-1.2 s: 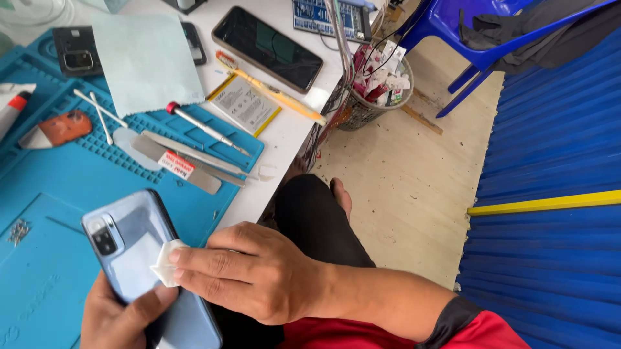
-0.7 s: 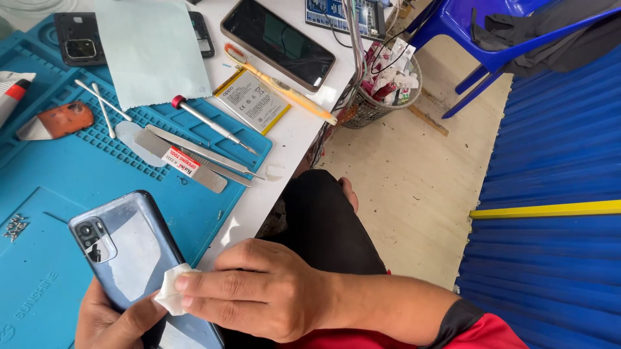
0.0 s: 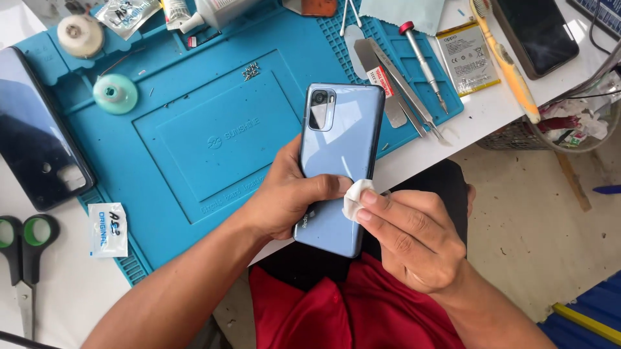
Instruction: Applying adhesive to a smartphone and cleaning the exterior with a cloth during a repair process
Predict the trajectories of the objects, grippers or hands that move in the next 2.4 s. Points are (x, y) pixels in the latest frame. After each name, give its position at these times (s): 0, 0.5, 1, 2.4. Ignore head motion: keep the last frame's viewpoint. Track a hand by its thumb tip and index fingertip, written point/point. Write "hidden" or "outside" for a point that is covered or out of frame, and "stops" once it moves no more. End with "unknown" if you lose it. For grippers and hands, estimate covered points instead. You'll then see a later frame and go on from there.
light blue smartphone: (340, 167) (348, 178) (346, 187) (354, 201)
small white wiping cloth: (356, 199) (360, 208) (397, 136) (407, 159)
left hand: (348, 184)/(342, 147) (351, 201)/(353, 157) (358, 208)/(361, 166) (364, 226)/(375, 187)
right hand: (374, 217)/(361, 210) (366, 220)/(367, 217) (418, 148)/(398, 144) (427, 164)/(407, 161)

